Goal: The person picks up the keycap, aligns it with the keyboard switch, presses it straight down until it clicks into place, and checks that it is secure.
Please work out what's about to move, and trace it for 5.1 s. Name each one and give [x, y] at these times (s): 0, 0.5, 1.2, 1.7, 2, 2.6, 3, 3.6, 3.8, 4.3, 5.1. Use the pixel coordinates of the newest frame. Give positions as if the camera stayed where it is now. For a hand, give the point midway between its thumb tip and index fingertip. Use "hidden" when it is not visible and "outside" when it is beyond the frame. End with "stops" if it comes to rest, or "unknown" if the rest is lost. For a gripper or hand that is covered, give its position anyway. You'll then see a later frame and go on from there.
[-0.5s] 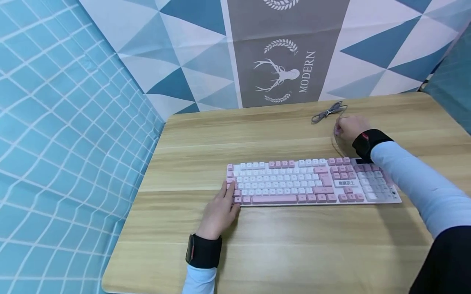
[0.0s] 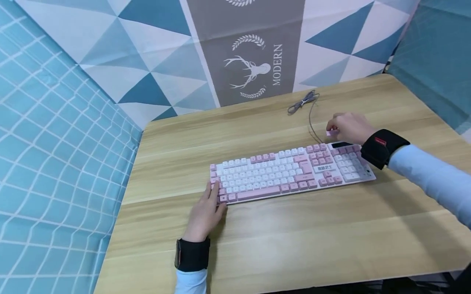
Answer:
pink keycap: [331, 133] [363, 151] [370, 168] stops
left hand: [217, 193] [221, 194] [224, 192] [353, 198] [359, 199] [379, 197] [375, 195] [372, 194] [372, 194] [375, 191] [371, 190]
right hand: [329, 134] [358, 153] [371, 170] [371, 167] [370, 168] [369, 163] stops

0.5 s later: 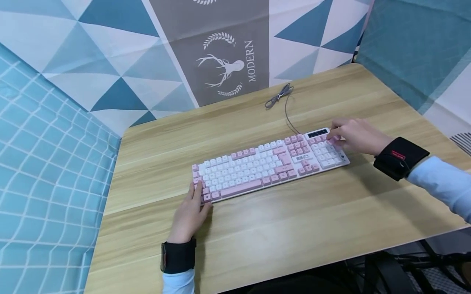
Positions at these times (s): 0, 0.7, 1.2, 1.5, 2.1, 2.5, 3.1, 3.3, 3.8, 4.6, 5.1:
pink keycap: [335, 140] [343, 155] [345, 154] [345, 155] [344, 155] [344, 154] stops
left hand: [200, 193] [203, 191] [325, 185] [333, 186] [351, 182] [348, 181] [346, 180] stops
right hand: [330, 142] [343, 157] [343, 155] stops

